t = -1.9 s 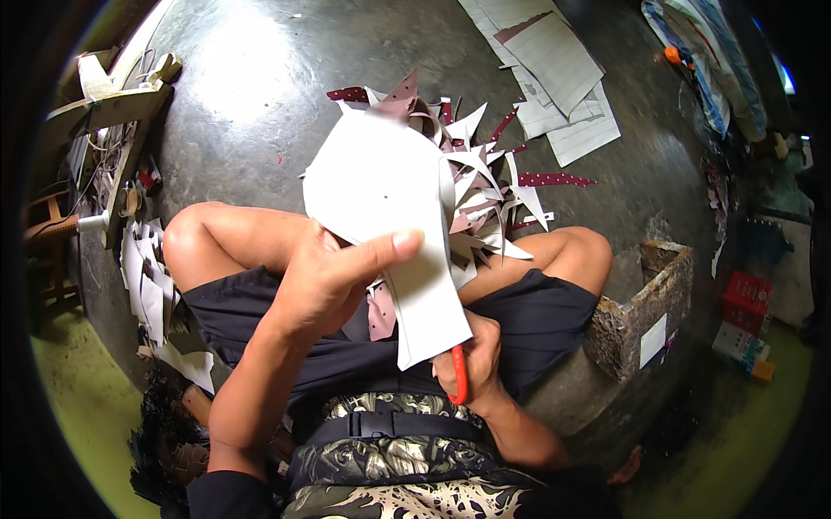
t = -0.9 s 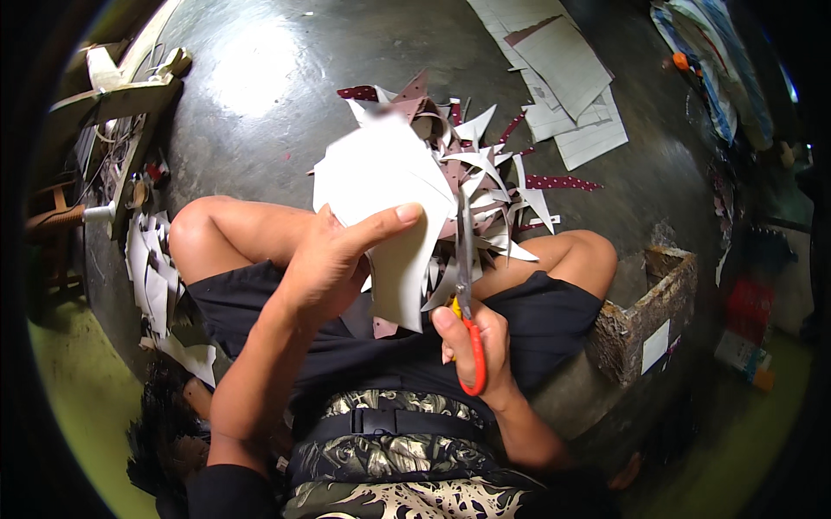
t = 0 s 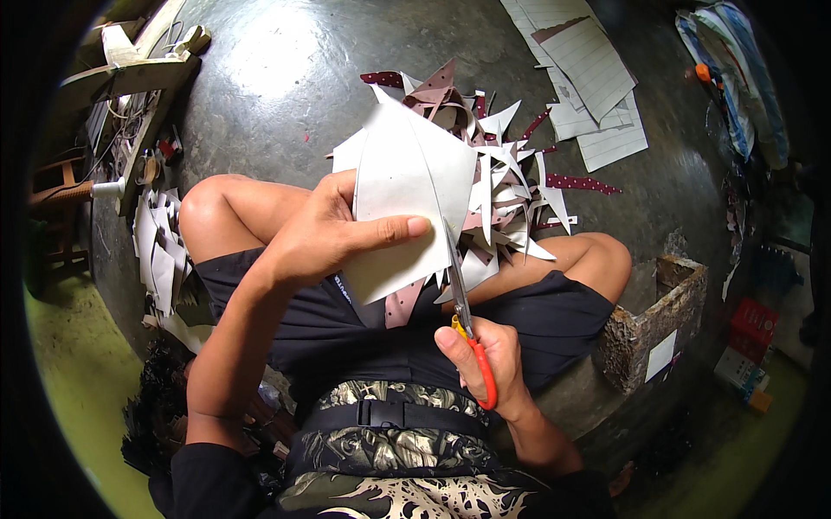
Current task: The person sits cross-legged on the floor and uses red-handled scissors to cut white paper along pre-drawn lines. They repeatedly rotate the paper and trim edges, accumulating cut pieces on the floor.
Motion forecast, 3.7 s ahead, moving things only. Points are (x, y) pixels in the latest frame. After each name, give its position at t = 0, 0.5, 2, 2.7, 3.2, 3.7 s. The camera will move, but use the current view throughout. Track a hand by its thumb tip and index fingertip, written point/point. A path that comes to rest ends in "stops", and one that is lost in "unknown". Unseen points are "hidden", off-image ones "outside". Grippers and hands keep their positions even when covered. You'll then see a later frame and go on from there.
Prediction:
red and yellow handled scissors: (462, 311) (466, 314) (547, 265) (555, 250) (537, 249) (546, 241)
white pointed curved cutout: (405, 205) (422, 233) (451, 254) (447, 254) stops
left hand: (425, 232)/(424, 204) (440, 257)/(439, 204) (451, 275)/(458, 239) (443, 278)/(447, 248) (434, 243)/(435, 224) (436, 235)/(434, 223)
right hand: (436, 334)/(465, 358) (438, 329)/(438, 338) (476, 277)/(501, 270) (505, 254)/(519, 258) (458, 281)/(496, 268) (480, 263)/(504, 259)

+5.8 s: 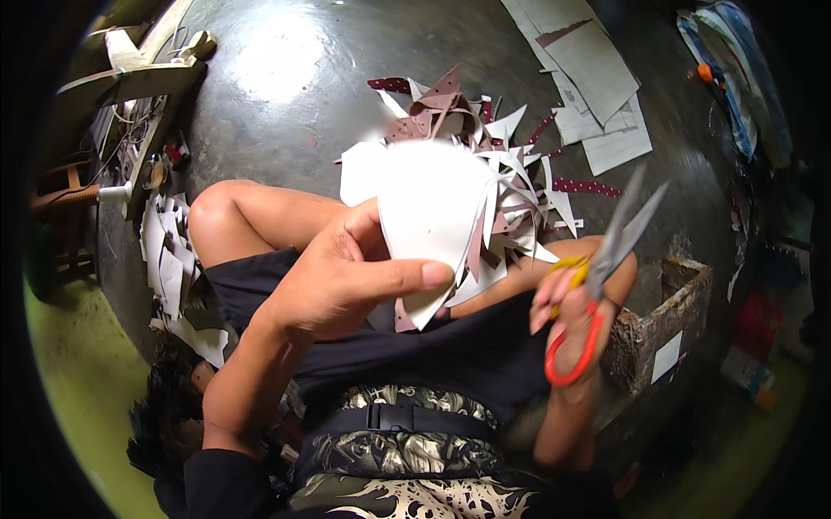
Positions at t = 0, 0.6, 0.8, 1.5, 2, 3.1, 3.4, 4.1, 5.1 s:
red and yellow handled scissors: (595, 276) (472, 307) (464, 306) (465, 312) (463, 316) (463, 317) (466, 314) (466, 314) (457, 272)
white pointed curved cutout: (432, 214) (398, 159) (391, 161) (394, 170) (391, 172) (401, 190) (412, 206) (425, 232) (428, 247)
left hand: (432, 277)/(448, 223) (447, 206)/(438, 149) (440, 213)/(432, 154) (437, 217)/(432, 163) (431, 222)/(429, 183) (436, 243)/(438, 205) (443, 260)/(445, 224) (440, 263)/(441, 220) (423, 243)/(427, 187)
right hand: (564, 282)/(555, 286) (438, 325)/(458, 337) (434, 324)/(452, 328) (432, 328)/(452, 341) (432, 333)/(453, 344) (431, 332)/(444, 338) (433, 327)/(436, 323) (445, 327)/(448, 322) (441, 350)/(447, 326)

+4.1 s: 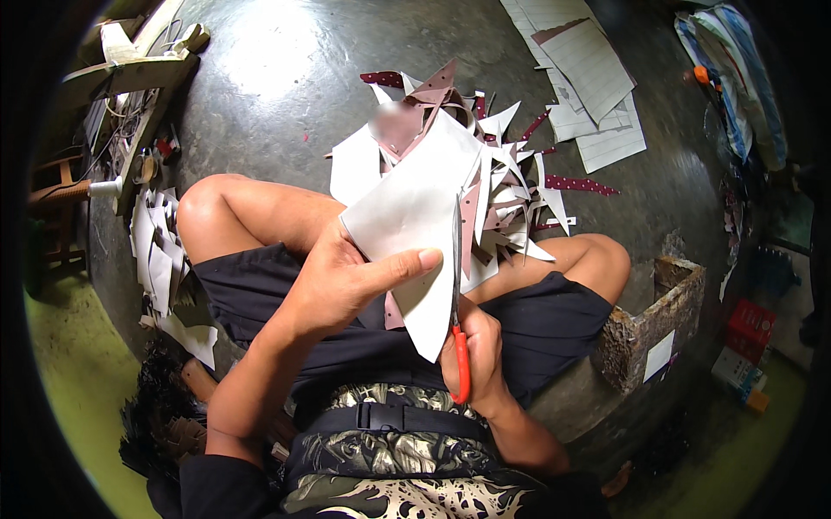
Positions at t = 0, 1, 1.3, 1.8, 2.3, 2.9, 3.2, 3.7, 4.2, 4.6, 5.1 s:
red and yellow handled scissors: (457, 311) (448, 269) (448, 263) (468, 390) (462, 387) (454, 261) (460, 261) (469, 262) (470, 262) (483, 290) (484, 278)
white pointed curved cutout: (415, 227) (419, 243) (420, 243) (426, 245) (423, 260) (425, 275) (433, 286) (444, 293) (445, 297) (414, 275) (135, 249)
left hand: (431, 259)/(433, 215) (414, 238)/(418, 181) (416, 243)/(423, 187) (424, 261)/(434, 208) (431, 250)/(432, 207) (432, 243)/(432, 201) (437, 240)/(442, 212) (451, 246)/(452, 221) (454, 253)/(455, 232) (397, 228)/(401, 204) (111, 236)/(107, 230)
right hand: (436, 325)/(439, 319) (431, 348)/(438, 323) (437, 352)/(442, 334) (417, 350)/(423, 331) (419, 356)/(432, 332) (432, 358)/(439, 345) (420, 349)/(432, 325) (417, 334)/(433, 297) (428, 314)/(435, 306) (462, 279)/(457, 302) (468, 279)/(458, 305)

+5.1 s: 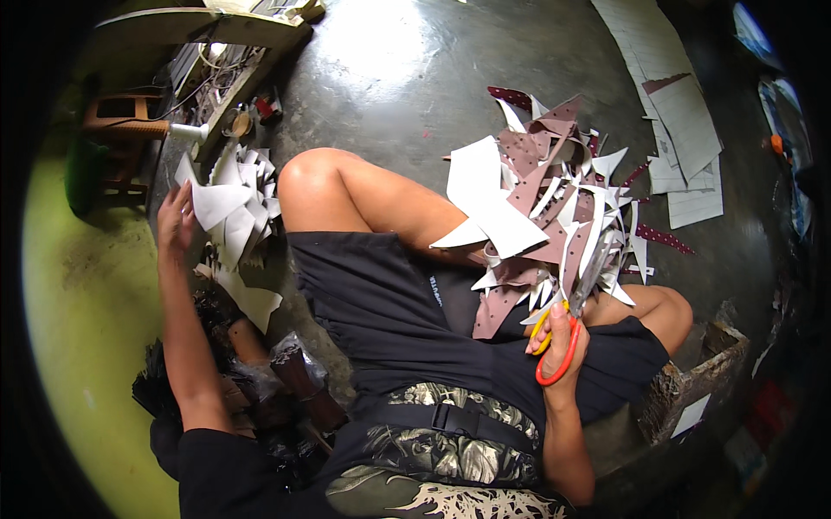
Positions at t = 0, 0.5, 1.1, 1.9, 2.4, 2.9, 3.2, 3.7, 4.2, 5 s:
red and yellow handled scissors: (574, 309) (571, 317) (593, 304) (558, 320) (540, 320) (536, 329) (545, 322) (541, 321) (535, 325) (543, 333)
white pointed curved cutout: (214, 199) (230, 186) hidden hidden hidden hidden hidden hidden hidden hidden
white flared cutout: (486, 201) (487, 200) (498, 208) (536, 182) (535, 195) (536, 194) (532, 205) (519, 199) (516, 213) (514, 212)
left hand: (189, 180)/(185, 173) (455, 164)/(426, 135) (453, 258)/(467, 235) (552, 224)/(552, 197) (543, 245)/(546, 212) (544, 245)/(547, 212) (551, 274)/(554, 239) (545, 253)/(549, 228) (542, 254)/(544, 230) (534, 264)/(533, 238)
right hand: (561, 306)/(544, 329) (549, 319)/(537, 335) (543, 317)/(548, 302) (542, 332)/(536, 339) (517, 336)/(525, 342) (510, 339)/(519, 356) (518, 331)/(519, 327) (514, 331)/(517, 330) (511, 334)/(516, 343) (522, 348)/(526, 357)

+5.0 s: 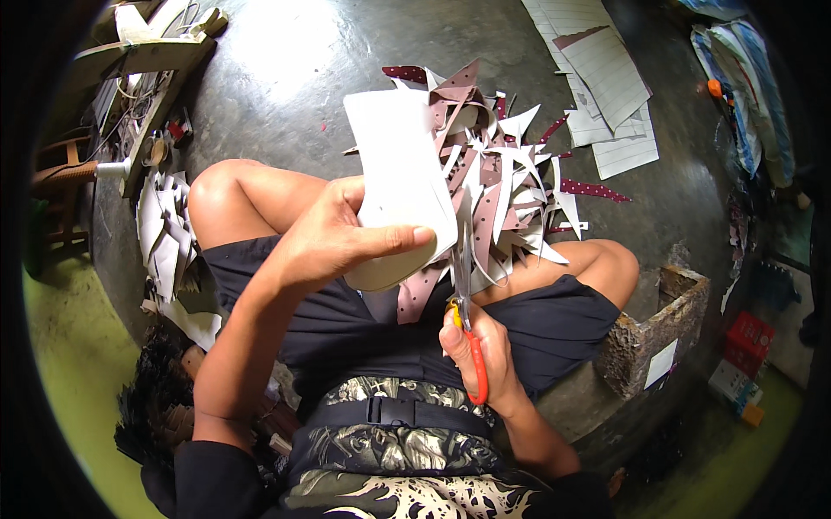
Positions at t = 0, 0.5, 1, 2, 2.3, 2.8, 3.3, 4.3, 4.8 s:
red and yellow handled scissors: (464, 309) (458, 317) (461, 321) (471, 342) (474, 352) (472, 366) (469, 379) (489, 299) (299, 220)
white flared cutout: (400, 188) (411, 192) (416, 191) (431, 243) (436, 255) (439, 266) (441, 285) hidden hidden
left hand: (425, 239)/(428, 211) (423, 257)/(428, 223) (421, 229)/(427, 202) (443, 236)/(447, 207) (449, 252)/(454, 219) (444, 227)/(447, 205) (452, 245)/(455, 221) (171, 184)/(170, 166) (307, 182)/(325, 195)
right hand: (439, 329)/(453, 336) (430, 342)/(458, 346) (433, 342)/(463, 355) (438, 334)/(444, 320) (436, 335)/(447, 316) (440, 334)/(447, 315) (443, 315)/(446, 317) (453, 307)/(471, 322) (438, 214)/(502, 124)

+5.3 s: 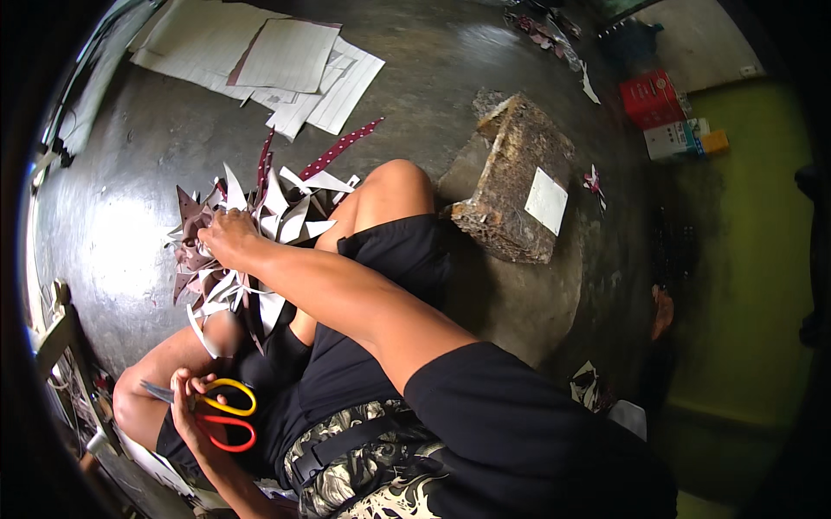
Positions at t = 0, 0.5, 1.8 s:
red and yellow handled scissors: (192, 401) (196, 401) (204, 362)
bunch of white and pink scraps: (236, 247) (230, 175) hidden
left hand: (173, 382)/(185, 371) (176, 372)/(190, 359) (197, 337)/(210, 328)
right hand: (221, 249)/(211, 238) (230, 151)/(232, 106) (499, 55)/(509, 60)

